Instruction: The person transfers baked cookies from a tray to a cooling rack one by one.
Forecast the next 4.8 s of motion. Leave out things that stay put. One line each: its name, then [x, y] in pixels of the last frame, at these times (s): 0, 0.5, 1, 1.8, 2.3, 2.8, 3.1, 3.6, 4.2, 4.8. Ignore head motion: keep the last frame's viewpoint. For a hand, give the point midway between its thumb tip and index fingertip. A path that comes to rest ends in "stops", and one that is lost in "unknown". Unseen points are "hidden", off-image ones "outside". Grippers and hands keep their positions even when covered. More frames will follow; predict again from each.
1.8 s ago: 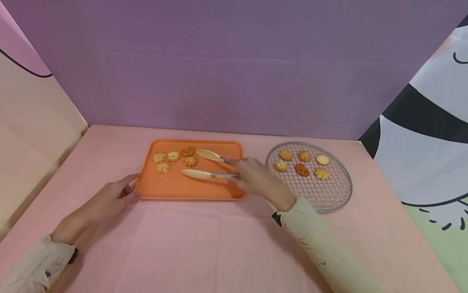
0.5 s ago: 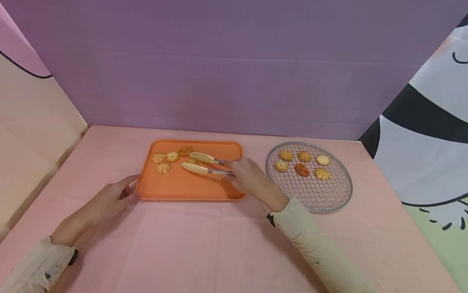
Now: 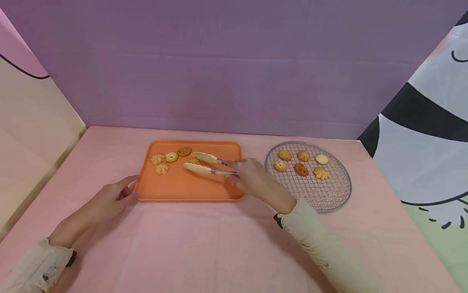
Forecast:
metal tongs with cream tips: [214, 166] [218, 170] [226, 174] [250, 183] [272, 186] [288, 187] [298, 186] [323, 190] [310, 188] [309, 188]
golden swirl cookie: [194, 162] [197, 165] [203, 170] [227, 177] [247, 176] [263, 174] [271, 171] [297, 175] [285, 175] [285, 177]
right hand: [234, 170] [239, 173] [250, 178] [275, 189] [295, 193] [310, 195] [319, 195] [343, 200] [331, 196] [329, 197]

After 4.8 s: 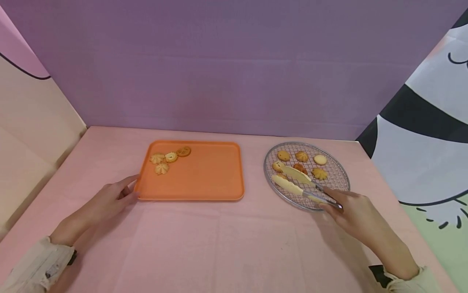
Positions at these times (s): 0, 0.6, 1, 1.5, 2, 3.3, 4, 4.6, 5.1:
metal tongs with cream tips: [307, 188] [301, 187] [289, 189] [265, 194] [244, 197] [217, 166] [212, 163] [209, 158] [205, 156]
right hand: [327, 197] [322, 196] [310, 198] [289, 199] [267, 200] [237, 167] [230, 165] [228, 161] [222, 159]

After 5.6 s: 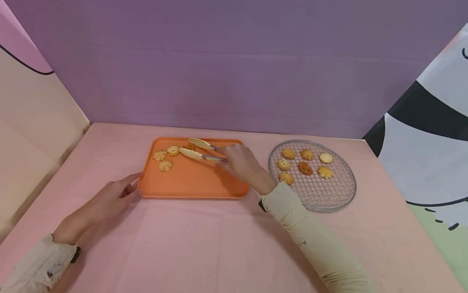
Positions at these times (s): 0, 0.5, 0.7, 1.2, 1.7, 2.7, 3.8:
metal tongs with cream tips: [207, 152] [212, 146] [214, 148] [222, 154] [233, 159] [272, 173] [318, 191]
brown oval cookie: [189, 147] [194, 141] [195, 143] [200, 147] [208, 151] [246, 160] [290, 173]
right hand: [224, 156] [229, 152] [231, 153] [241, 159] [254, 167] [293, 183] [336, 203]

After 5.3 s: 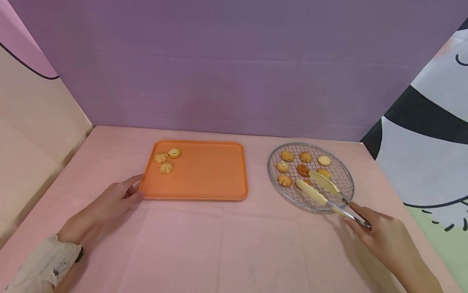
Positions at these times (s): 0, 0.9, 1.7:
metal tongs with cream tips: [333, 200] [320, 193] [282, 180]
right hand: [351, 209] [338, 202] [304, 187]

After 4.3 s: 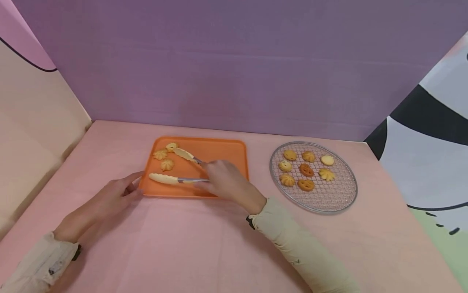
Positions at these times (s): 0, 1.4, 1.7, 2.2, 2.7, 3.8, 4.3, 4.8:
metal tongs with cream tips: [186, 169] [198, 168] [203, 170] [217, 171] [231, 176] [257, 184] [285, 182] [324, 185]
pale flower-shaped cookie: [167, 164] [176, 162] [181, 164] [193, 164] [206, 166] [233, 172] [258, 164] [296, 165]
right hand: [209, 178] [219, 173] [226, 176] [239, 178] [255, 184] [280, 193] [305, 193] [342, 200]

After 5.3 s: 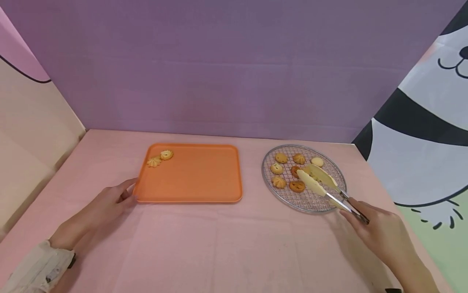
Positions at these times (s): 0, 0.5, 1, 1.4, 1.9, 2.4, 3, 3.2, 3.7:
metal tongs with cream tips: [332, 192] [338, 195] [346, 200] [350, 199] [350, 205] [337, 190] [320, 185] [316, 182] [317, 182]
pale flower-shaped cookie: [307, 170] [314, 174] [314, 177] [316, 179] [312, 186] [302, 177] [293, 172] stops
round wire cooling rack: [304, 179] [304, 179] [308, 180] [313, 180] [318, 182] [314, 181] stops
left hand: [152, 187] [152, 187] [149, 198] [148, 221] [149, 230] stops
right hand: [349, 204] [355, 205] [363, 211] [369, 208] [367, 211] [355, 196] [341, 190] stops

